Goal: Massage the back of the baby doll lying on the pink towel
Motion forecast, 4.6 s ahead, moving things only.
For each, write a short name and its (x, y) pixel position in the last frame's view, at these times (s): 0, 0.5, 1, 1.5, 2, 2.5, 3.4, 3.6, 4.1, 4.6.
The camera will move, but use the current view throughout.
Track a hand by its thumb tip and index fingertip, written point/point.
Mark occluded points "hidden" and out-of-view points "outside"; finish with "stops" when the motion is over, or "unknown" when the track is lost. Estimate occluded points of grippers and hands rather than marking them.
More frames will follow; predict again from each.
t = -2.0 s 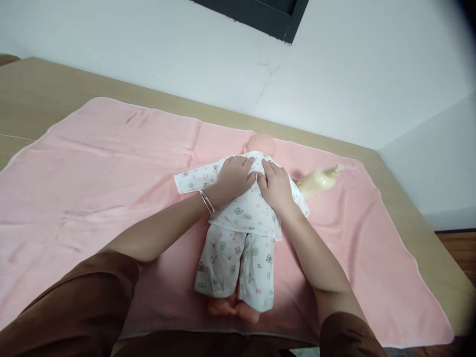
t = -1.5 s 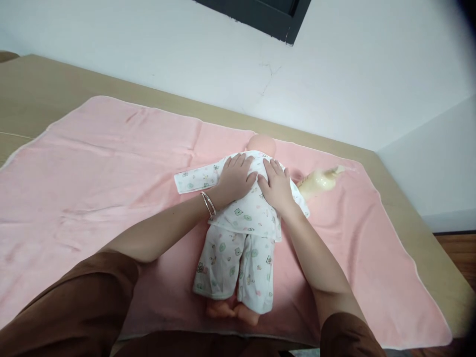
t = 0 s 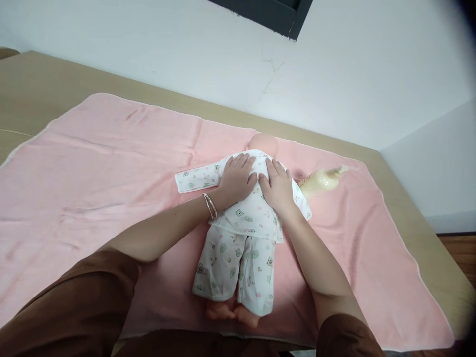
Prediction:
left hand: (254, 173)/(255, 159) (250, 175)/(254, 161) (250, 175)/(257, 166) (249, 177)/(254, 161) (252, 173)/(255, 158) (249, 167)/(253, 155) (252, 166)/(254, 158) (250, 167)/(253, 158) (274, 185)/(272, 170) (317, 158)/(334, 170)
right hand: (262, 173)/(266, 159) (259, 180)/(266, 165) (258, 182)/(263, 169) (259, 182)/(261, 164) (260, 177)/(261, 161) (255, 182)/(259, 161) (251, 184)/(254, 165) (253, 200)/(254, 177) (362, 198)/(364, 164) (341, 177)/(339, 161)

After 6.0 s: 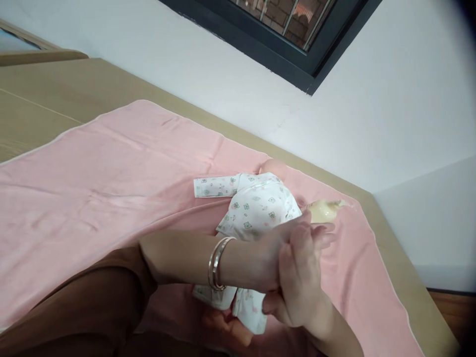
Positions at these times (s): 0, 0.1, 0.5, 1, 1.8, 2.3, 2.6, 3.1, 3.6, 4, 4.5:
right hand: (259, 305)/(286, 251) (283, 287)/(298, 234) (240, 304)/(287, 234) (269, 226)/(274, 190) (262, 202)/(257, 187) (269, 195)/(277, 184) (269, 193)/(277, 182) (277, 191)/(277, 182) (272, 192)/(278, 184) (275, 194)/(275, 187) (274, 193)/(274, 182)

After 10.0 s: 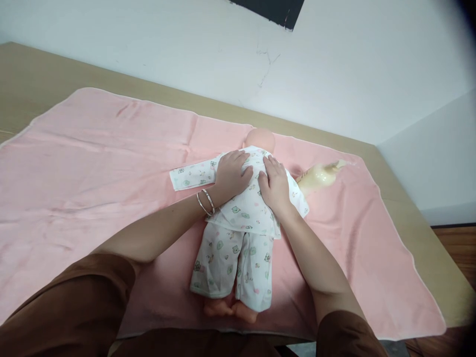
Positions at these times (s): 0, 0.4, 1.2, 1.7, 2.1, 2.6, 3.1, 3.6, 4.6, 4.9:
left hand: (250, 167)/(251, 156) (249, 166)/(251, 157) (253, 168)/(256, 163) (254, 169)/(256, 165) (252, 168)/(252, 155) (252, 167)/(252, 155) (252, 166)/(252, 155) (251, 167)/(252, 155) (264, 169)/(264, 155) (281, 170)/(292, 170)
right hand: (262, 173)/(262, 158) (262, 173)/(263, 159) (260, 177)/(262, 164) (259, 174)/(260, 160) (260, 173)/(263, 157) (260, 173)/(264, 157) (255, 175)/(259, 156) (260, 172)/(268, 150) (435, 161)/(464, 122) outside

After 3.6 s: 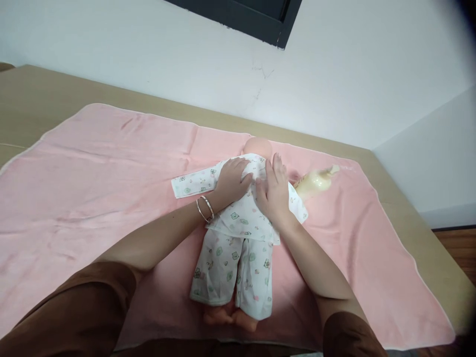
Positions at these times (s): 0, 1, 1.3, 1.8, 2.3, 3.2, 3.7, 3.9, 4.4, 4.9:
left hand: (250, 174)/(250, 162) (261, 176)/(261, 162) (277, 176)/(288, 176) (308, 162)/(330, 173) (297, 191)/(315, 208) (276, 181)/(298, 173) unknown
right hand: (258, 179)/(265, 158) (415, 167)/(438, 131) (468, 174)/outside (341, 161)/(329, 152) (328, 164)/(325, 156) (243, 287)/(284, 216) unknown

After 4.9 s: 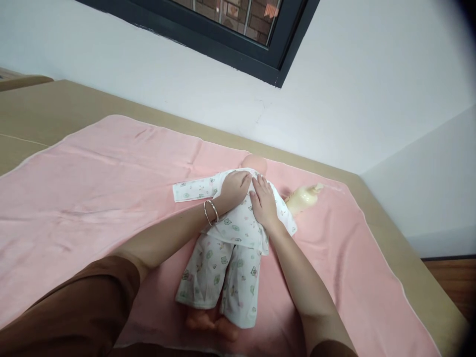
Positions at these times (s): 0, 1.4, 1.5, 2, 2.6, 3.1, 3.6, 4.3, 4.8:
left hand: (250, 175)/(253, 181) (245, 184)/(243, 175) (245, 184)/(243, 176) (246, 184)/(249, 175) (247, 184)/(247, 175) (246, 185)/(245, 176) (246, 186)/(247, 180) stops

